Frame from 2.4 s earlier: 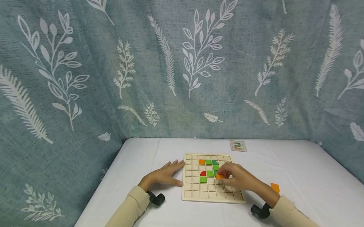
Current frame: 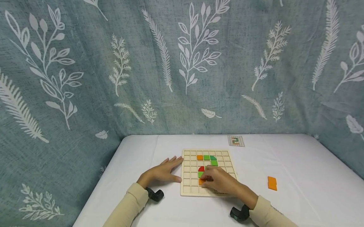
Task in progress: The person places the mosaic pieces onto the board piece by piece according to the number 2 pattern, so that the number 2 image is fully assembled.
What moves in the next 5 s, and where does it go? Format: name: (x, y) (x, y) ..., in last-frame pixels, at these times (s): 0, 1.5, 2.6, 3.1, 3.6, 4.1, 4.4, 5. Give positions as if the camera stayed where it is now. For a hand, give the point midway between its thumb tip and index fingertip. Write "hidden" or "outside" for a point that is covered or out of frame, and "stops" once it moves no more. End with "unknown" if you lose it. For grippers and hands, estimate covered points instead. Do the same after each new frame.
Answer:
orange square mosaic tile: (272, 180) (272, 180) (272, 180) (272, 180) (271, 180) (271, 179) (270, 179) (259, 176)
right hand: (204, 181) (236, 168) (274, 176) (271, 180) (271, 180) (271, 179) (270, 178) (260, 175)

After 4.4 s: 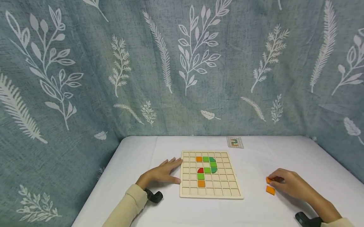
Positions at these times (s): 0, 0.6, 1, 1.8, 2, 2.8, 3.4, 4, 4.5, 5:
orange square mosaic tile: (269, 180) (258, 177) (250, 175) (230, 176) (226, 175) (212, 178) (209, 181) (209, 183) stops
right hand: (269, 180) (259, 177) (251, 175) (232, 174) (227, 174) (214, 177) (211, 180) stops

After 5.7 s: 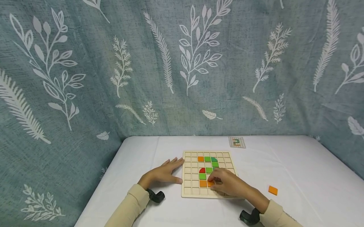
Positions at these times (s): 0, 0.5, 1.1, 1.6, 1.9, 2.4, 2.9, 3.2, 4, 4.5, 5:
orange square mosaic tile: (273, 190) (273, 190) (273, 190) (273, 190) (273, 190) (273, 190) (273, 190) (273, 189) (267, 187) (258, 180) (237, 176)
right hand: (212, 182) (217, 177) (242, 176) (263, 178) (270, 182) (272, 190) (272, 190) (272, 189) (265, 186) (257, 179) (238, 176)

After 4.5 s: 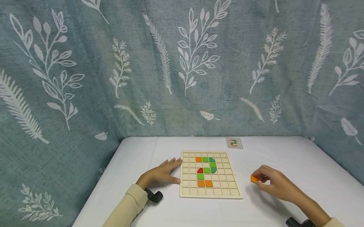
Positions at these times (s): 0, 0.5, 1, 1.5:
orange square mosaic tile: (255, 179) (234, 176) (220, 177) (217, 181)
right hand: (254, 178) (235, 175) (222, 176) (219, 180)

